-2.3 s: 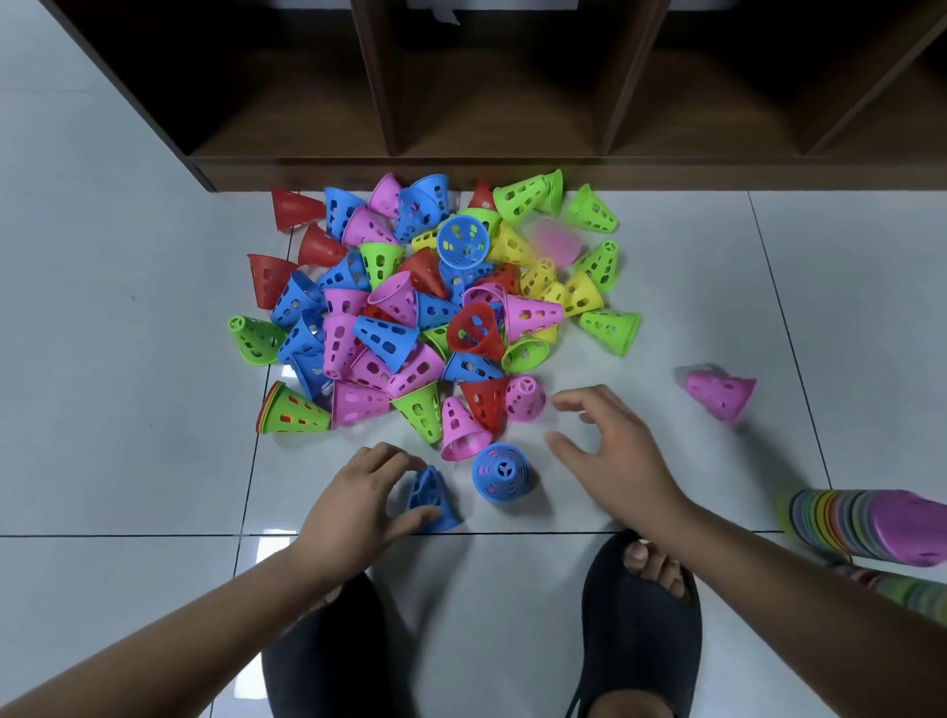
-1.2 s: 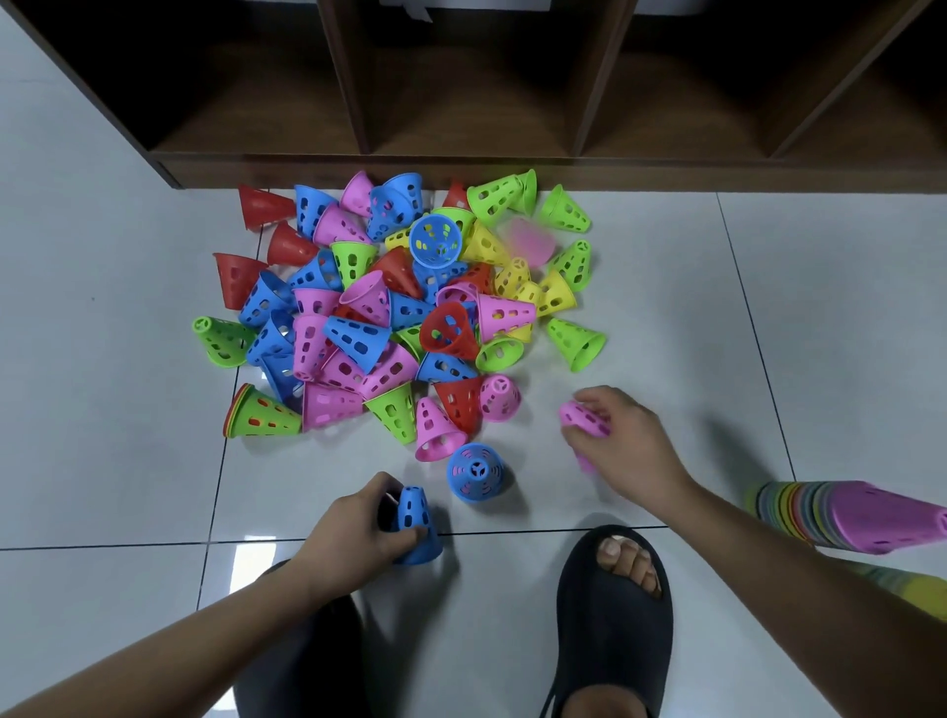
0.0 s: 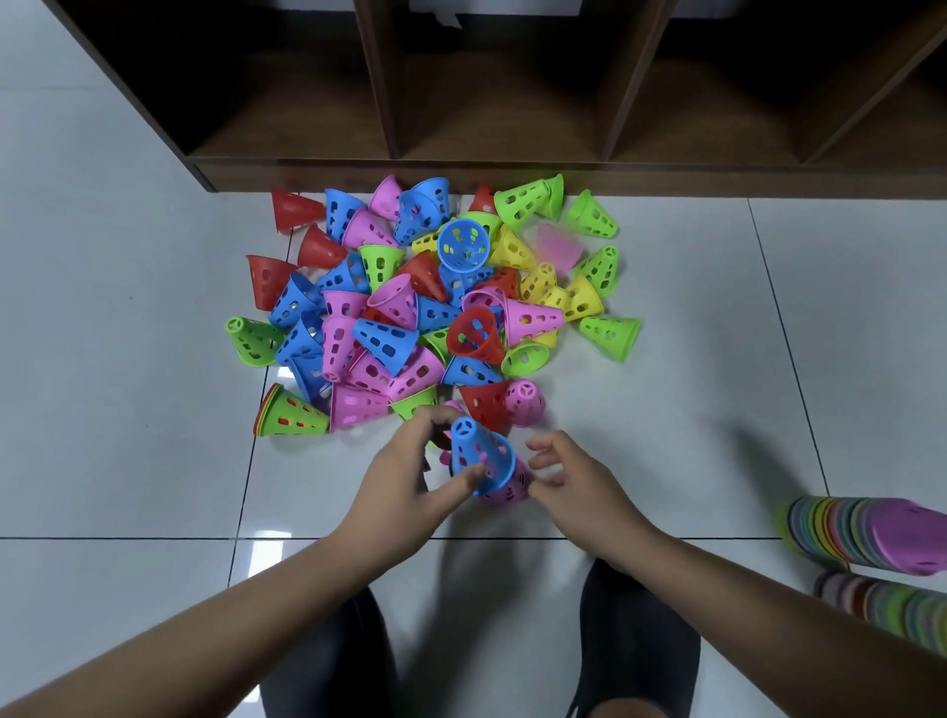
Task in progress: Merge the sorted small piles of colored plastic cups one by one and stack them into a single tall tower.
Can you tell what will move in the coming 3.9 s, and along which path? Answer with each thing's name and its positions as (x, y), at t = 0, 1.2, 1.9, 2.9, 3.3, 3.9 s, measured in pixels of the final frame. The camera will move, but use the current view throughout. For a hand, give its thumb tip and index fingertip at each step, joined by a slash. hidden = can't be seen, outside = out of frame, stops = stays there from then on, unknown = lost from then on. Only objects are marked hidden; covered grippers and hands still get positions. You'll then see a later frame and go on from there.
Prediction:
blue perforated cup: (481, 452) (489, 476) (489, 476) hidden hidden hidden
short green-topped cup stack: (290, 415) (293, 422) (316, 414) (476, 464) (488, 476) (488, 476)
green perforated cup: (610, 336) (601, 358) (557, 402) hidden hidden hidden
pink perforated cup: (357, 406) (357, 406) (357, 406) (357, 406) (357, 406) (359, 443)
pink perforated cup: (524, 401) (524, 401) (524, 401) (524, 401) (524, 401) (522, 424)
left hand: (481, 468)/(467, 430) (282, 459)/(292, 409) (336, 434)/(317, 400) (490, 481)/(472, 436) (451, 474)/(437, 431) (350, 467)/(353, 426)
right hand: (534, 484)/(527, 449) (612, 397)/(619, 352) (553, 423)/(570, 417) (540, 481)/(516, 437) (541, 443)/(518, 411) (539, 444)/(523, 412)

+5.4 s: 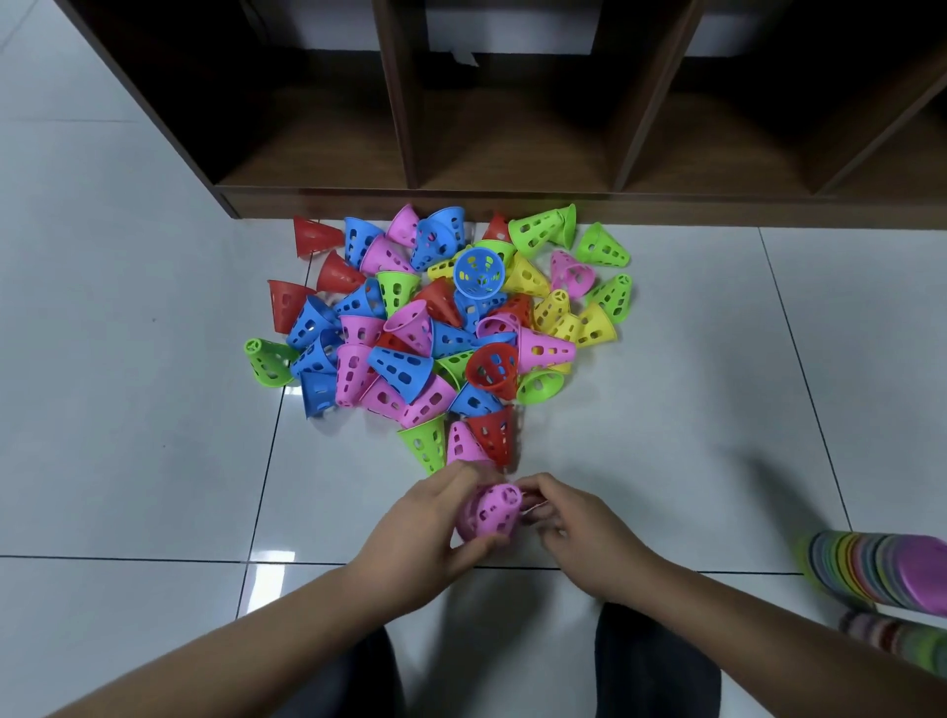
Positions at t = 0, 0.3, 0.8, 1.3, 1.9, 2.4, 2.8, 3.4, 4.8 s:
green perforated cup: (426, 441) (426, 441) (422, 454) (393, 492) (384, 474) (429, 440) (483, 522) stops
red perforated cup: (493, 435) (493, 435) (494, 451) (548, 477) (554, 471) (485, 510) hidden hidden hidden
pink perforated cup: (465, 446) (465, 446) (465, 446) (465, 446) (465, 446) (465, 446) (465, 446) (429, 480) (442, 457)
pink perforated cup: (543, 351) (543, 351) (543, 351) (543, 351) (543, 351) (543, 351) (543, 351) (529, 361) (523, 429)
left hand: (505, 534)/(502, 481) (485, 512)/(479, 462) (426, 482)/(431, 435) (386, 526)/(397, 453) (394, 495)/(383, 459) (434, 446)/(424, 421) (478, 520)/(474, 476) (440, 504)/(446, 484) (466, 460)/(452, 412)
right hand: (551, 526)/(514, 494) (551, 469)/(517, 449) (536, 462)/(512, 454) (568, 504)/(574, 479) (558, 501)/(575, 465) (484, 538)/(496, 488) (550, 492)/(531, 457) (531, 392)/(518, 345) (510, 448)/(533, 404)

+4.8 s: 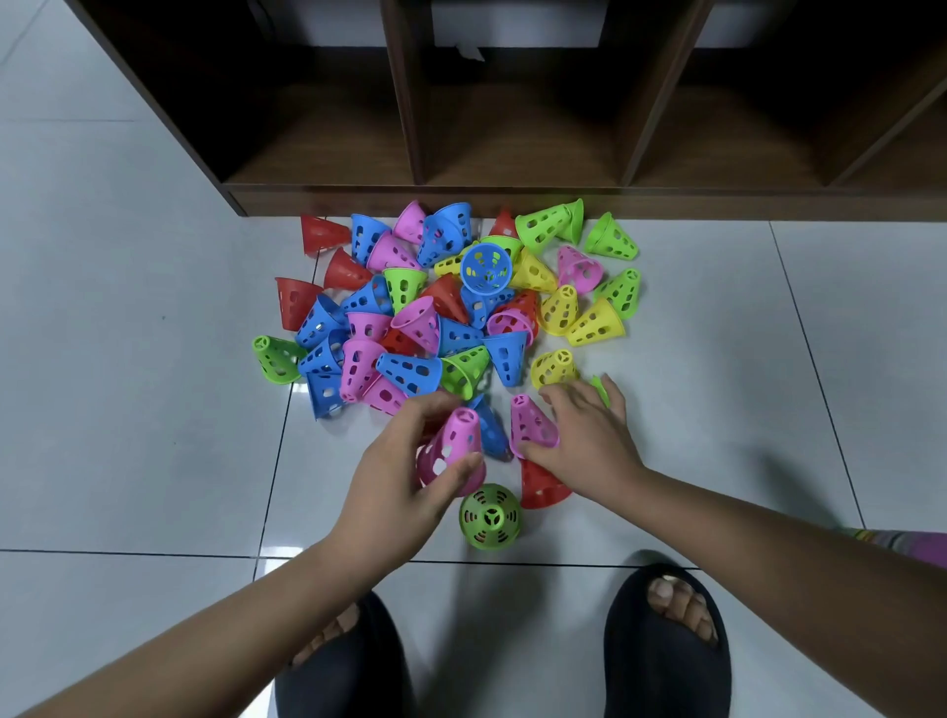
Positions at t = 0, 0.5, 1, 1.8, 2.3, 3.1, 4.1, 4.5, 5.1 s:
stack of nested colored cups: (490, 520) (490, 520) (490, 520) (490, 520) (490, 520) (490, 520) (490, 520) (480, 518) (513, 499)
pink perforated cup: (453, 452) (486, 505) hidden hidden hidden hidden hidden hidden hidden
pink perforated cup: (531, 425) (525, 415) (493, 496) (490, 516) (490, 516) hidden hidden hidden hidden
red perforated cup: (543, 486) (543, 486) (543, 486) (543, 486) (543, 486) (543, 486) (555, 489) (506, 484) (512, 496)
green perforated cup: (598, 389) (598, 389) (598, 389) (571, 471) (590, 490) (501, 510) hidden hidden hidden
blue perforated cup: (410, 375) (410, 375) (410, 375) (415, 379) (418, 393) (432, 407) (490, 516) (472, 515) hidden
left hand: (474, 456)/(460, 407) (505, 517)/(506, 474) (454, 511)/(451, 459) (399, 397)/(400, 352) (410, 411)/(394, 377) (420, 430)/(403, 386) (491, 538)/(496, 492) (500, 535)/(501, 482) (474, 535)/(481, 480)
right hand: (518, 444)/(540, 401) (521, 426)/(534, 395) (495, 513)/(501, 462) (556, 469)/(553, 447) (573, 490)/(594, 451) (497, 528)/(500, 462) (543, 517)/(555, 477) (493, 504)/(500, 454) (511, 523)/(506, 476)

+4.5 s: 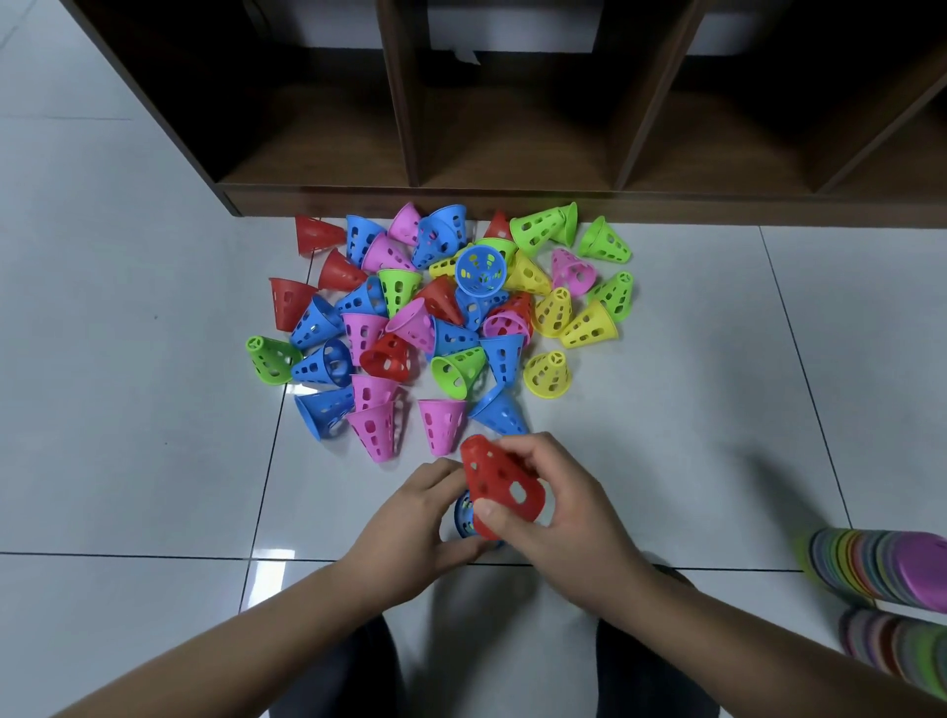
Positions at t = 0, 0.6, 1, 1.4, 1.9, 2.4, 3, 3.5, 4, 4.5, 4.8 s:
stack of nested colored cups: (473, 518) (505, 499) (640, 447) (752, 454) (790, 459) stops
red perforated cup: (500, 484) (505, 496) (651, 439) (771, 446) (816, 455) stops
pink perforated cup: (441, 423) (441, 423) (441, 423) (441, 423) (441, 423) (443, 433) (412, 499) (424, 484) (452, 421) (439, 431) (449, 434)
blue perforated cup: (500, 412) (500, 412) (500, 412) (500, 412) (500, 412) (500, 412) (501, 422) (516, 446) (497, 435) (456, 441) hidden
left hand: (493, 536)/(495, 482) (468, 536)/(475, 481) (478, 521)/(487, 476) (483, 510)/(493, 472) (450, 479)/(454, 439) (427, 461)/(447, 410) (376, 535)/(411, 490) (403, 505)/(418, 471) (469, 439)/(435, 407) (456, 447)/(431, 416) (459, 450)/(438, 419)
right hand: (486, 505)/(494, 455) (505, 523)/(500, 477) (643, 460)/(663, 428) (771, 466)/(799, 446) (730, 435)/(736, 402) (569, 441)/(540, 401) (542, 443)/(498, 429) (559, 446)/(535, 447) (520, 434)/(521, 427) (475, 428)/(467, 420) (489, 435)/(476, 432)

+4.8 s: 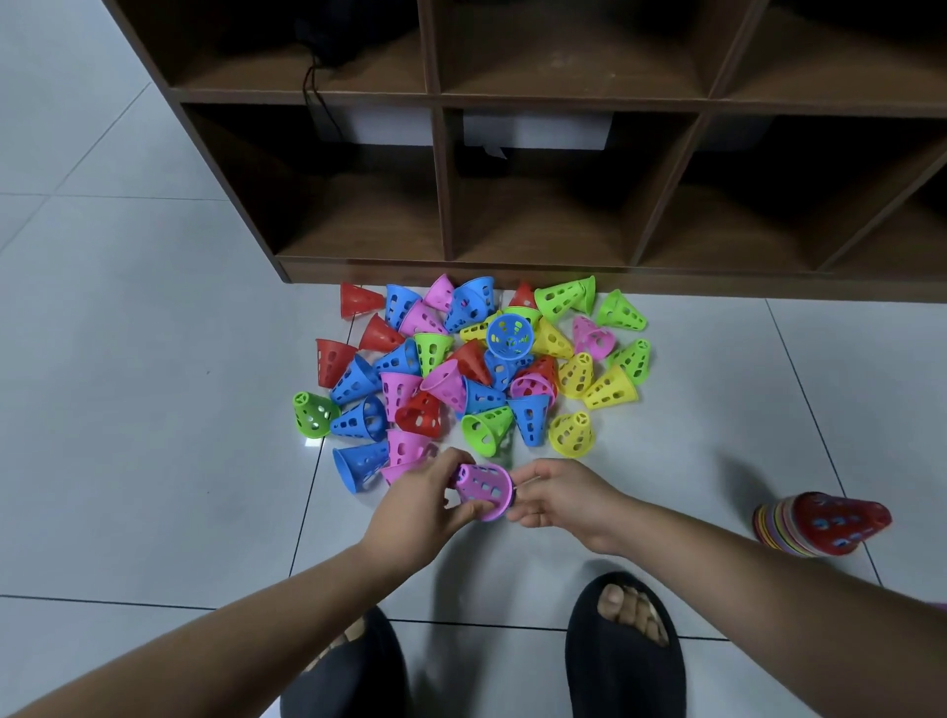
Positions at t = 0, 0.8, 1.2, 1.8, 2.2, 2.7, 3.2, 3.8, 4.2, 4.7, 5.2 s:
pink perforated cup: (484, 489) (476, 464) (476, 464) hidden hidden hidden hidden hidden hidden hidden hidden
yellow perforated cup: (571, 434) (561, 440) (495, 456) (477, 466) (477, 466) (477, 466) hidden hidden hidden hidden hidden
pink perforated cup: (401, 469) (406, 472) (409, 474) (427, 508) (431, 499) (419, 425) (461, 417) (459, 428) stops
pink perforated cup: (408, 447) (408, 447) (408, 447) (408, 447) (408, 447) (408, 447) (408, 447) (415, 461) (423, 493) (422, 495) (429, 491)
blue perforated cup: (530, 417) (530, 417) (530, 417) (540, 453) (561, 468) (500, 442) (491, 478) hidden hidden hidden hidden
green perforated cup: (487, 429) (487, 429) (487, 429) (487, 429) (487, 429) (487, 429) (487, 429) (486, 428) (520, 447) (538, 459) (538, 443)
left hand: (493, 505)/(473, 473) (465, 468)/(447, 436) (428, 499)/(405, 468) (422, 544)/(430, 487) (440, 537)/(422, 484) (444, 458)/(419, 439) (484, 451)/(467, 423) (421, 488)/(416, 440) (425, 517)/(439, 465) (439, 512)/(419, 462) (445, 502)/(423, 458)
right hand: (519, 491)/(507, 488) (565, 436)/(571, 413) (501, 451)/(505, 429) (553, 476)/(540, 438) (563, 493)/(560, 458) (486, 451)/(491, 424) (500, 479)/(491, 435) (500, 432)/(477, 405) (521, 434)/(529, 440) (531, 460)/(546, 437) (525, 451)/(532, 417)

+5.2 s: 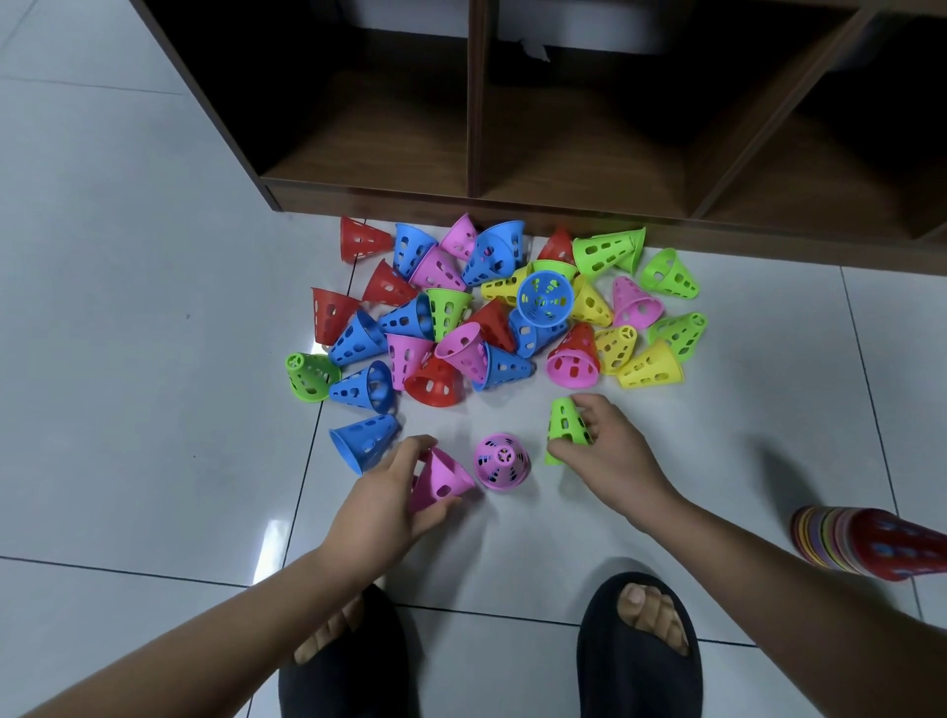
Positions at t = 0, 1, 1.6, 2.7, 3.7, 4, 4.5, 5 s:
pink perforated cup: (441, 478) (452, 443) (492, 463) (492, 463) hidden hidden hidden hidden
green perforated cup: (565, 428) (507, 442) hidden hidden hidden hidden hidden hidden
blue perforated cup: (363, 441) (363, 441) (363, 441) (373, 456) (489, 464) stops
yellow perforated cup: (651, 366) (651, 366) (651, 366) (559, 437) hidden hidden hidden hidden
blue perforated cup: (364, 388) (364, 388) (364, 388) (364, 388) (364, 388) (364, 388) (345, 437) (342, 452)
nested red and pink cups: (574, 357) (574, 357) (574, 357) (574, 357) (574, 357) (574, 357) (558, 370) (558, 417)
left hand: (459, 496)/(435, 442) (460, 464)/(448, 418) (431, 464)/(423, 427) (367, 491)/(371, 434) (495, 483)/(478, 424) (413, 425)/(399, 391) (377, 436)/(370, 429) (372, 466)/(345, 422)
right hand: (553, 443)/(563, 402) (500, 449)/(504, 397) (565, 451)/(553, 411) (547, 458)/(552, 419) (546, 472)/(528, 423) (580, 400)/(572, 353) (562, 407)/(578, 413) (546, 443)/(564, 391)

